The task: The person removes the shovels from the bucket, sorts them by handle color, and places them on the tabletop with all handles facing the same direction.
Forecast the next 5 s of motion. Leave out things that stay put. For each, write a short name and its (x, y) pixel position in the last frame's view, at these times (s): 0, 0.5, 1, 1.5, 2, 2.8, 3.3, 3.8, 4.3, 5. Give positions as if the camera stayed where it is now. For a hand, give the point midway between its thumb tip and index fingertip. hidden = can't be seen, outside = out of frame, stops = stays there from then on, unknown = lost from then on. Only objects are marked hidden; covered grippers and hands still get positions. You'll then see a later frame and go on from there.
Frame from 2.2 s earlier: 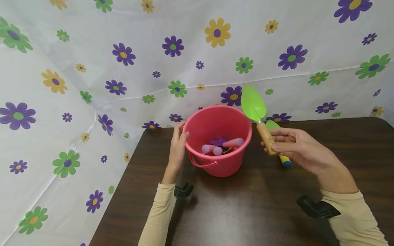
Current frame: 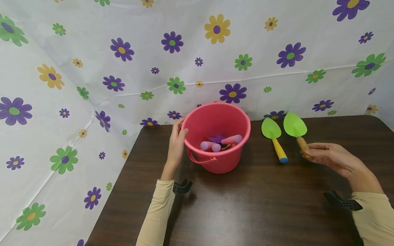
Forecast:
bright green trowel with wooden handle: (299, 137) (295, 142) stops
right hand: (305, 150) (305, 154) (308, 154) (304, 129) (312, 126) (230, 114) (212, 121) (204, 128) (200, 135) (194, 139)

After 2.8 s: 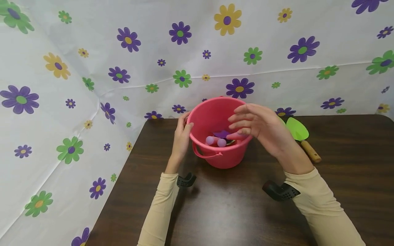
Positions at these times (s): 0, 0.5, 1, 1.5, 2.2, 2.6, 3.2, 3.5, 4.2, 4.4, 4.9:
purple square shovel with pink handle: (228, 137) hidden hidden hidden hidden (237, 123) (237, 135) (237, 135) (240, 130) (244, 124) (239, 121)
right hand: (239, 110) (219, 116) (211, 123) (206, 130) (200, 134) (200, 131) (195, 145) (192, 139) (205, 146) (216, 140) (228, 136)

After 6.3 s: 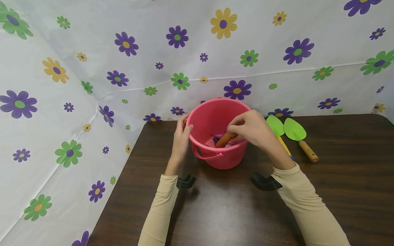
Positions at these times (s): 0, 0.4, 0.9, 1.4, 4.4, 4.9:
pale green shovel with wooden handle: (222, 142) (220, 137) (232, 124) (251, 112) hidden hidden
right hand: (229, 130) (238, 121) (258, 113) (283, 105) unknown

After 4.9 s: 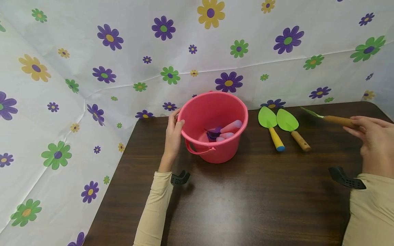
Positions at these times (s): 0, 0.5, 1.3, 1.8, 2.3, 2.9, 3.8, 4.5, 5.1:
pale green shovel with wooden handle: hidden (326, 122) (318, 129) stops

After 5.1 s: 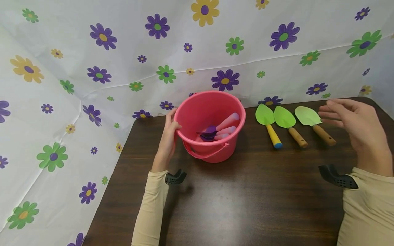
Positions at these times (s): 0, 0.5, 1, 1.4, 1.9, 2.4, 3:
right hand: (326, 101) (306, 96) (259, 97) (239, 99) (232, 102) (219, 103) (213, 110)

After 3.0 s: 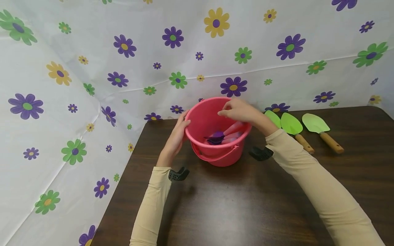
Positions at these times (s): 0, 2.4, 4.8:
purple square shovel with pink handle: (225, 132) (220, 126) (276, 116)
right hand: (221, 114) (223, 120) (287, 120)

